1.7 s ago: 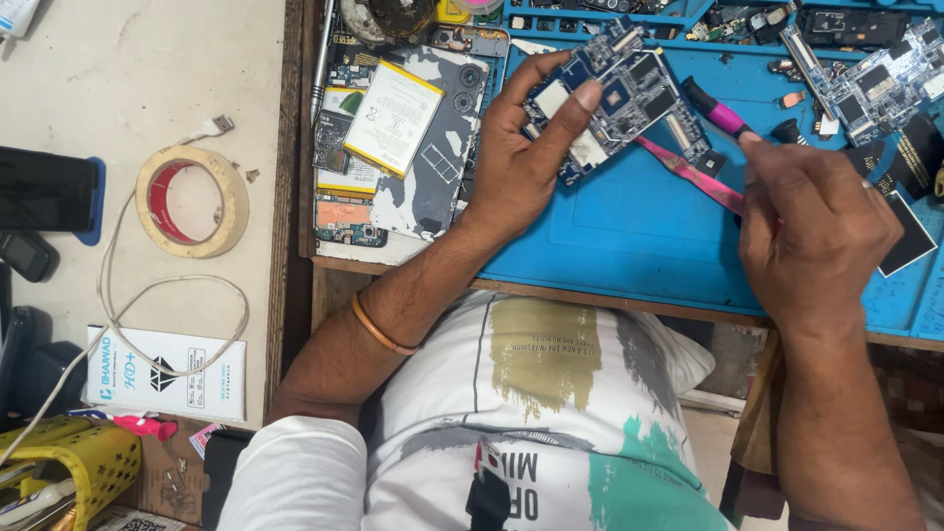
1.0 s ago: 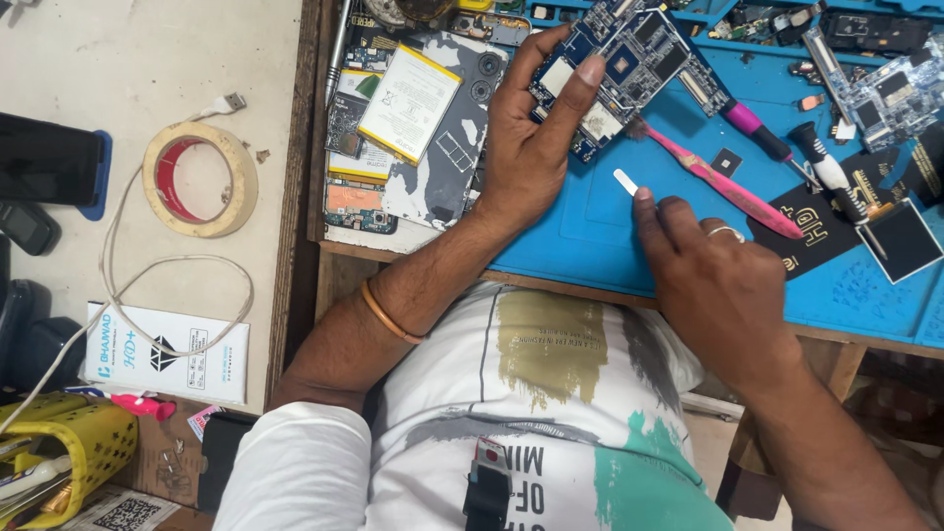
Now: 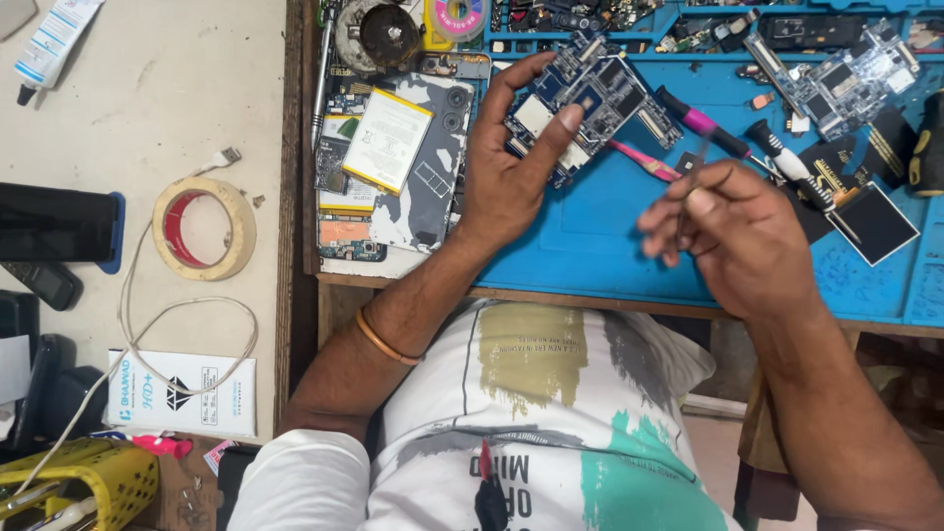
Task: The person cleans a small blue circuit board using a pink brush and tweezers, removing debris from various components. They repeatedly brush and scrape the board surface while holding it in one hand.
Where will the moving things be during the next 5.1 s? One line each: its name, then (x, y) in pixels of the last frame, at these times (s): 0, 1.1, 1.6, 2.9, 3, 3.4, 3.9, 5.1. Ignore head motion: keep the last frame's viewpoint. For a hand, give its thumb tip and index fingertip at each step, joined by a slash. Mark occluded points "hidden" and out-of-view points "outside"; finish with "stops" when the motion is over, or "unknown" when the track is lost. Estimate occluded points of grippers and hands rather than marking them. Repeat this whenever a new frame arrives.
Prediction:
small blue circuit board: (587, 106) (565, 106) (569, 94) (601, 140) (603, 138) (613, 144) (621, 150) (604, 130)
metal tweezers: (692, 180) (579, 220) (648, 199) (641, 222) (638, 226) (627, 228) (621, 240) (753, 207)
left hand: (574, 113)/(555, 67) (561, 121)/(538, 68) (554, 115)/(551, 60) (606, 157)/(611, 164) (603, 153)/(605, 164) (610, 163)/(608, 176) (610, 172)/(610, 184) (599, 150)/(559, 52)
right hand: (695, 191)/(669, 190) (621, 265)/(589, 233) (657, 214)/(646, 174) (653, 212)/(610, 216) (657, 217)/(609, 228) (625, 230)/(594, 228) (614, 242)/(594, 238) (711, 191)/(721, 176)

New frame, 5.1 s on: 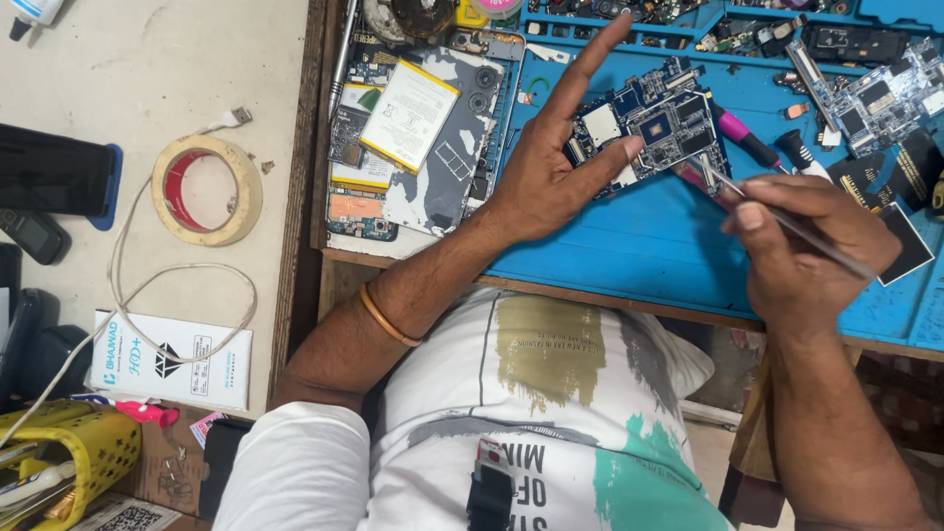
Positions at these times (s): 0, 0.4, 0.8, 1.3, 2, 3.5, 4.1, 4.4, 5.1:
small blue circuit board: (646, 130) (643, 139) (647, 137) (646, 136) (646, 138) (657, 156) (648, 145) stops
metal tweezers: (786, 220) (749, 216) (730, 232) (756, 212) (749, 216) (727, 231) (713, 235) (738, 229) (752, 223)
left hand: (637, 150)/(611, 45) (635, 157)/(634, 72) (636, 156)/(634, 76) (638, 156)/(636, 82) (641, 158)/(645, 85) (650, 196)/(664, 94) (647, 188)/(649, 90) (650, 183)/(648, 90) (647, 177)/(643, 84)
right hand: (746, 201)/(756, 187) (719, 198)/(727, 184) (698, 212)/(706, 198) (714, 191)/(719, 186) (728, 190)/(731, 188) (700, 212)/(701, 198) (692, 216)/(693, 210) (714, 205)/(713, 202) (729, 197)/(733, 192)

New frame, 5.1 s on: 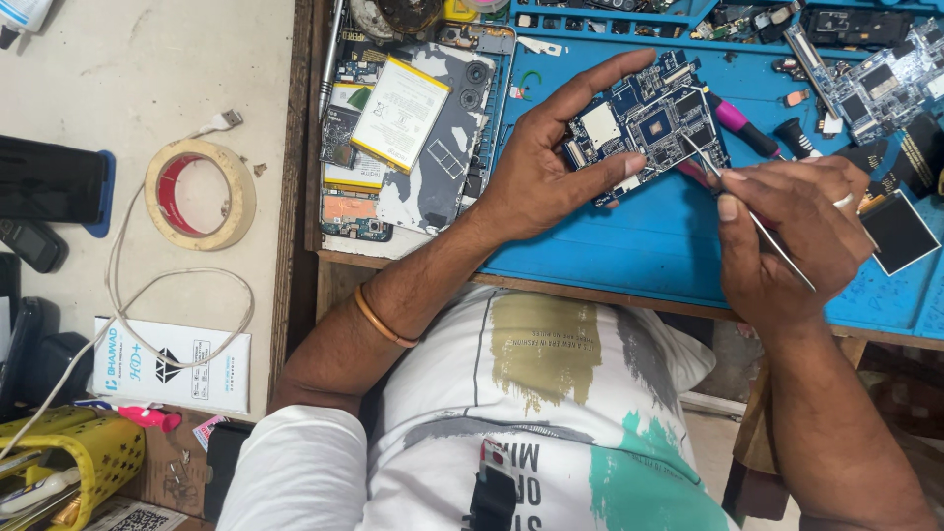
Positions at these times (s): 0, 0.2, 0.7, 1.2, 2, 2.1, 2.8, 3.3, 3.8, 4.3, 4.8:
small blue circuit board: (643, 128) (644, 131) (649, 144) (653, 147) (651, 148) (650, 148) (646, 138) (604, 165) (599, 186) (606, 165) (608, 161)
metal tweezers: (751, 214) (744, 220) (745, 218) (746, 213) (738, 217) (716, 230) (760, 213) (749, 225) (701, 242) (697, 238) (686, 242)
left hand: (642, 169)/(635, 72) (644, 172)/(641, 72) (640, 184)/(650, 83) (646, 184)/(652, 91) (645, 183)/(654, 94) (645, 185)/(655, 97) (634, 162)/(629, 73) (595, 173)/(587, 92) (595, 183)/(606, 128) (591, 171)/(593, 107) (592, 175)/(597, 110)
right hand: (726, 187)/(730, 182) (718, 194)/(724, 188) (718, 196)/(722, 190) (723, 195)/(722, 183) (708, 192)/(710, 189) (694, 206)/(696, 200) (729, 185)/(736, 174) (726, 207)/(734, 190) (663, 230)/(671, 220) stops

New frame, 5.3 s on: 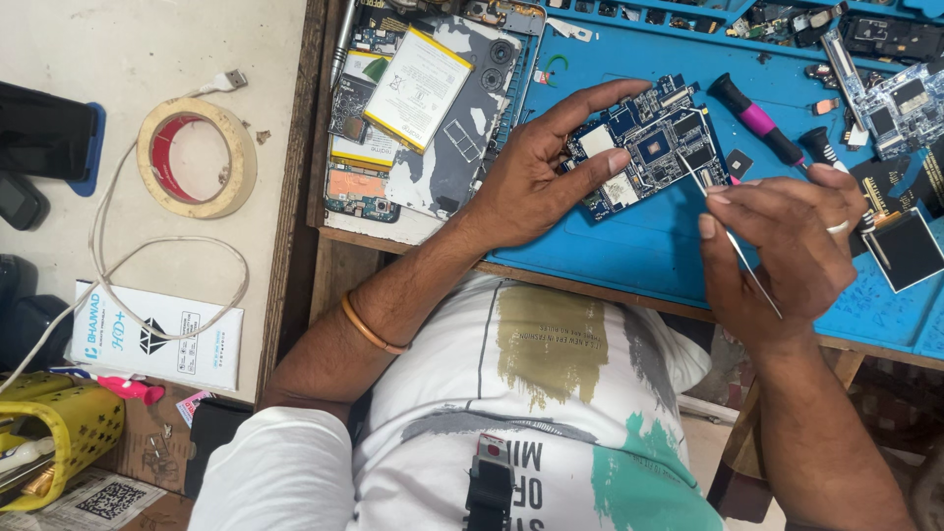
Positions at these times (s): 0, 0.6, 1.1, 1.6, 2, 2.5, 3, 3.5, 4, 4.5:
small blue circuit board: (642, 149) (640, 147) (640, 147) (644, 150) (642, 157) (645, 165) (648, 169) (648, 167) (641, 158) (638, 156)
metal tweezers: (732, 237) (699, 246) (702, 244) (694, 249) (692, 247) (692, 244) (727, 232) (716, 236) (725, 238) (728, 240)
left hand: (623, 163)/(633, 97) (621, 160)/(631, 93) (621, 160)/(631, 93) (620, 158)/(632, 95) (623, 160)/(639, 99) (626, 168)/(644, 106) (629, 176)/(652, 111) (628, 174)/(647, 112) (622, 164)/(637, 104) (621, 163)/(636, 100)
right hand: (710, 219)/(713, 209) (680, 228)/(682, 218) (683, 222)/(691, 223) (671, 233)/(675, 229) (668, 234)/(673, 227) (668, 230)/(674, 223) (697, 215)/(701, 204) (692, 211)/(698, 209) (698, 220)/(703, 212) (703, 217)/(707, 212)

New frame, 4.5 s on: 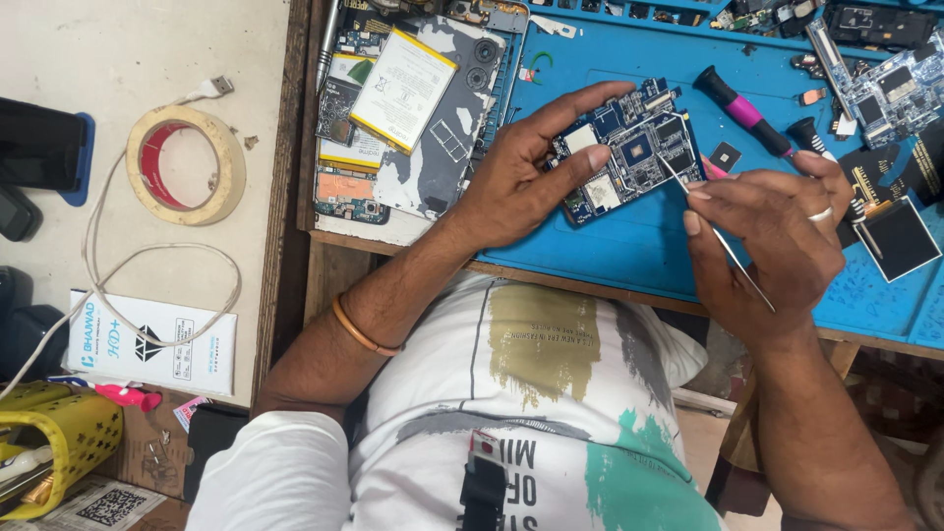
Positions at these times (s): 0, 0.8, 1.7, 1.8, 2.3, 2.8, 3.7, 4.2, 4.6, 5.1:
small blue circuit board: (624, 152) (625, 164) (622, 141) (623, 139) (626, 139) (624, 143) (621, 163) (622, 160) (614, 174) (605, 178)
metal tweezers: (717, 235) (711, 232) (685, 237) (706, 230) (714, 227) (701, 230) (674, 232) (690, 231) (722, 223) (688, 255)
left hand: (607, 159)/(621, 95) (606, 163)/(628, 102) (601, 148)/(612, 81) (599, 150)/(613, 80) (602, 150)/(615, 82) (602, 152)/(616, 82) (605, 166)/(628, 101) (606, 166)/(628, 100) (605, 174)/(621, 116) (608, 177)/(607, 128)
right hand: (692, 211)/(695, 206) (688, 211)/(692, 206) (668, 219)/(673, 212) (685, 208)/(689, 197) (686, 206)/(687, 195) (680, 208)/(682, 195) (669, 216)/(669, 208) (675, 202)/(680, 197) (718, 192)/(713, 173) (661, 229)/(671, 206)

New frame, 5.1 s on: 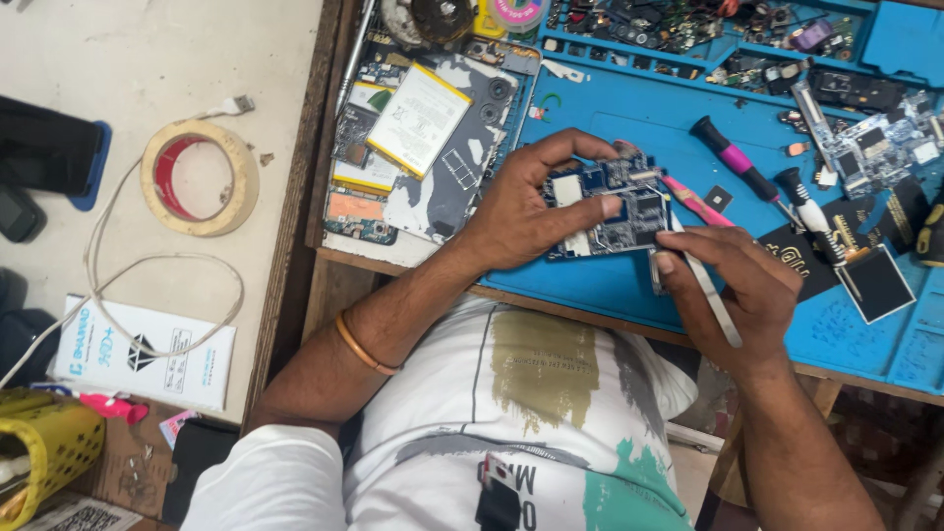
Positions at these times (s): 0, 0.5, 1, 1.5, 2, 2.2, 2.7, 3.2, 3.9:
small blue circuit board: (612, 208) (602, 127) (610, 125) (620, 145) (626, 147) stops
metal tweezers: (701, 274) (691, 228) stops
pink toothbrush: (706, 212) (706, 212) (733, 180) (697, 172) (629, 224) (661, 213) (667, 191) (666, 188) (698, 184)
left hand: (615, 207)/(614, 162) (565, 126)/(565, 73) (570, 131)/(571, 73) (581, 145)/(595, 89) (583, 144)/(596, 89) (585, 141)/(600, 88) (588, 148)/(605, 93) (582, 141)/(601, 89) (577, 136)/(606, 87)
right hand: (661, 257)/(671, 236) (768, 214)/(759, 191) (764, 212)/(781, 216) (724, 224)/(715, 197) (621, 261)/(645, 222) (665, 238)/(672, 206) (710, 236)/(691, 201) (708, 235)/(691, 198) (726, 226)/(715, 194)

